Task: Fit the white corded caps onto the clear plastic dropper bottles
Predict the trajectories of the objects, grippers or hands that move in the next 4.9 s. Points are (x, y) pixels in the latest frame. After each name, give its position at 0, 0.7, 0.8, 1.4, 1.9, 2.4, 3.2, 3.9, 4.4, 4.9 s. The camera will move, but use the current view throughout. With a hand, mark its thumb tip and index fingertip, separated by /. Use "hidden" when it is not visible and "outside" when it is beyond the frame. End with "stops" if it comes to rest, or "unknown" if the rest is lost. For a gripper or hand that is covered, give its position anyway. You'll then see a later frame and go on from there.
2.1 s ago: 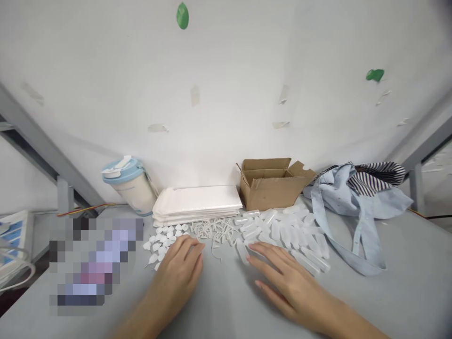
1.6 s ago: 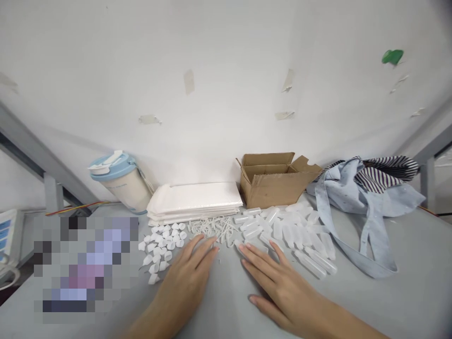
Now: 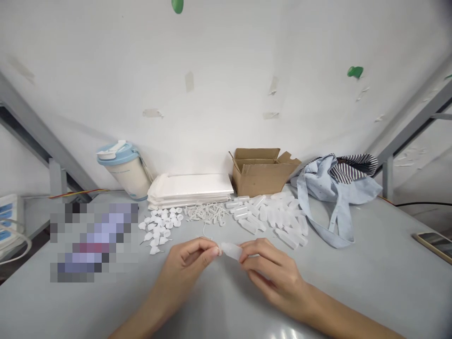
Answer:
clear plastic dropper bottle: (232, 250) (232, 255) (232, 261) (229, 262) (241, 254) (235, 261) (163, 283) (165, 277) stops
white corded cap: (219, 250) (221, 251) (226, 259) (225, 261) (235, 244) (233, 247) (168, 262) stops
left hand: (219, 247)/(221, 258) (220, 250)/(222, 250) (224, 257)/(228, 260) (225, 267)/(234, 257) (222, 265)/(230, 246) (231, 269)/(235, 252) (157, 291)/(169, 262) (147, 279)/(158, 250) (201, 231)/(206, 237) (188, 237)/(210, 232)
right hand: (252, 263)/(244, 274) (254, 270)/(240, 278) (252, 270)/(236, 266) (247, 271)/(228, 262) (241, 263)/(235, 247) (238, 271)/(233, 249) (239, 263)/(233, 251) (246, 249)/(236, 235) (249, 237)/(238, 229) (250, 241)/(234, 238)

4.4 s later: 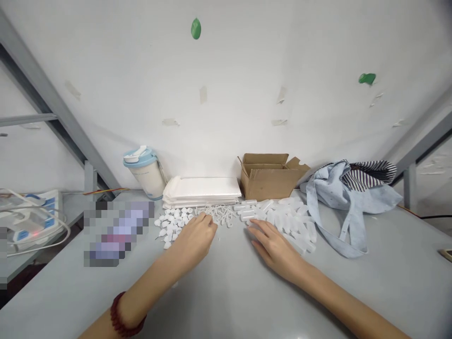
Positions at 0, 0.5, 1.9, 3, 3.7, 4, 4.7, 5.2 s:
clear plastic dropper bottle: hidden (247, 239) (243, 253) (248, 260) (249, 255) (246, 258) (188, 271) (186, 273)
white corded cap: hidden hidden (235, 249) (240, 253) (244, 247) (243, 247) (191, 255) (189, 258)
left hand: (209, 230)/(214, 237) (198, 235)/(218, 232) (234, 247)/(232, 245) (241, 255)/(249, 252) (239, 266)/(247, 254) (241, 269)/(250, 253) (180, 281)/(191, 255) (175, 282)/(190, 255)
right hand: (255, 240)/(245, 231) (256, 243)/(241, 239) (250, 265)/(240, 250) (244, 271)/(242, 250) (244, 261)/(241, 248) (243, 260)/(242, 251) (242, 258)/(239, 257) (242, 259)/(239, 256)

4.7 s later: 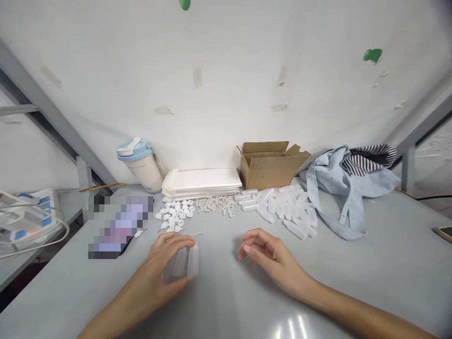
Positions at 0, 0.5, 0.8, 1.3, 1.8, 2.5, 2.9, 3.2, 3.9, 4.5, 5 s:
clear plastic dropper bottle: hidden hidden hidden hidden hidden hidden hidden hidden (264, 214) (260, 220) (258, 232)
white corded cap: hidden hidden hidden hidden hidden hidden hidden hidden (230, 202) (215, 211) (228, 228)
left hand: (185, 271)/(195, 245) (180, 271)/(194, 245) (180, 270)/(193, 244) (177, 266)/(186, 242) (172, 269)/(178, 240) (165, 270)/(185, 244) (162, 272)/(184, 240) (201, 237)/(214, 216) (230, 203)/(231, 209) (215, 217)/(216, 219) (227, 229)/(230, 232)
right hand: (246, 245)/(243, 244) (246, 246)/(243, 244) (245, 250)/(242, 245) (243, 254)/(240, 248) (243, 253)/(239, 249) (243, 254)/(239, 250) (244, 253)/(239, 247) (253, 240)/(247, 231) (268, 221)/(260, 215) (267, 225)/(259, 219) (257, 237)/(255, 237)

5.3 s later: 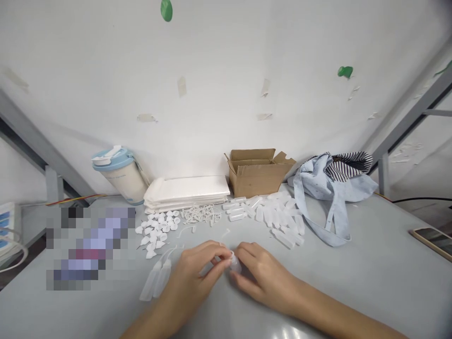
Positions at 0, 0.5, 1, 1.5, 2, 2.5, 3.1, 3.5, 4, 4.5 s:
clear plastic dropper bottle: (235, 264) (237, 265) (236, 259) (237, 262) (237, 261) (238, 260) (239, 260) (223, 264) (174, 279) (171, 280)
white corded cap: (231, 255) (232, 254) (231, 248) (231, 251) (232, 250) (235, 247) (235, 247) (222, 246) (177, 261) (175, 261)
left hand: (226, 259)/(232, 264) (226, 259)/(232, 260) (222, 256)/(231, 257) (221, 258)/(230, 254) (224, 260)/(236, 255) (227, 266)/(238, 255) (239, 281)/(241, 255) (212, 272)/(226, 256) (164, 289)/(177, 262) (162, 291)/(175, 263)
right hand: (234, 272)/(232, 268) (235, 273)/(229, 265) (237, 271)/(230, 245) (237, 273)/(229, 249) (237, 273)/(231, 246) (237, 264)/(232, 245) (236, 260)/(232, 251) (238, 268)/(232, 256) (248, 237)/(244, 234) (247, 237)/(243, 237)

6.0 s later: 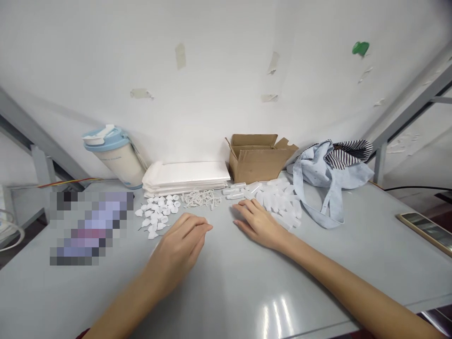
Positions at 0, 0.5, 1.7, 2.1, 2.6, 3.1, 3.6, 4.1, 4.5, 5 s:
clear plastic dropper bottle: hidden (242, 218) (236, 248) (234, 244) (236, 248) (239, 251) (235, 249) (235, 246) (236, 246) (235, 249)
white corded cap: hidden (210, 232) (227, 242) (231, 234) (231, 235) (233, 234) (233, 233) (234, 233) (233, 232) (232, 236)
left hand: (200, 230)/(214, 230) (206, 235)/(215, 235) (214, 257)/(231, 256) (216, 273)/(231, 261) (221, 254)/(230, 239) (227, 264)/(236, 243) (222, 261)/(236, 244) (217, 260)/(235, 243) (216, 265)/(236, 253) (226, 262)/(237, 246)
right hand: (237, 220)/(232, 210) (243, 222)/(240, 221) (231, 257)/(225, 233) (231, 248)/(228, 237) (234, 242)/(228, 238) (235, 240)/(228, 240) (235, 257)/(231, 226) (235, 253)/(230, 233) (234, 255)/(231, 237) (234, 259)/(224, 239)

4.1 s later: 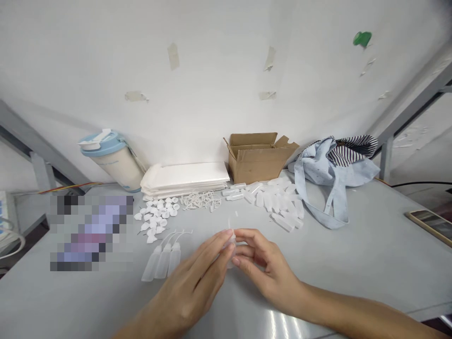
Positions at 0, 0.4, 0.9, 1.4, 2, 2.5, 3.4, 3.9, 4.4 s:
clear plastic dropper bottle: (231, 253) (232, 253) (230, 258) (189, 256) (184, 262) (184, 263) (185, 270) stops
white corded cap: (232, 237) (231, 236) (230, 241) (190, 240) (186, 246) (187, 248) hidden hidden (186, 249)
white corded cap: hidden hidden hidden hidden hidden hidden hidden (212, 211) (202, 213)
left hand: (216, 265)/(234, 248) (216, 269)/(236, 258) (226, 266)/(236, 250) (186, 259)/(197, 240) (175, 272)/(193, 247) (180, 274)/(195, 250) (210, 238)/(209, 220) (208, 219)/(214, 216) (200, 215)/(202, 215)
right hand: (235, 258)/(229, 237) (233, 260)/(230, 241) (233, 265)/(222, 243) (233, 250)/(226, 234) (234, 242)/(231, 231) (236, 239)/(232, 230) (240, 218)/(233, 203) (242, 208)/(235, 198) (248, 211)/(236, 206)

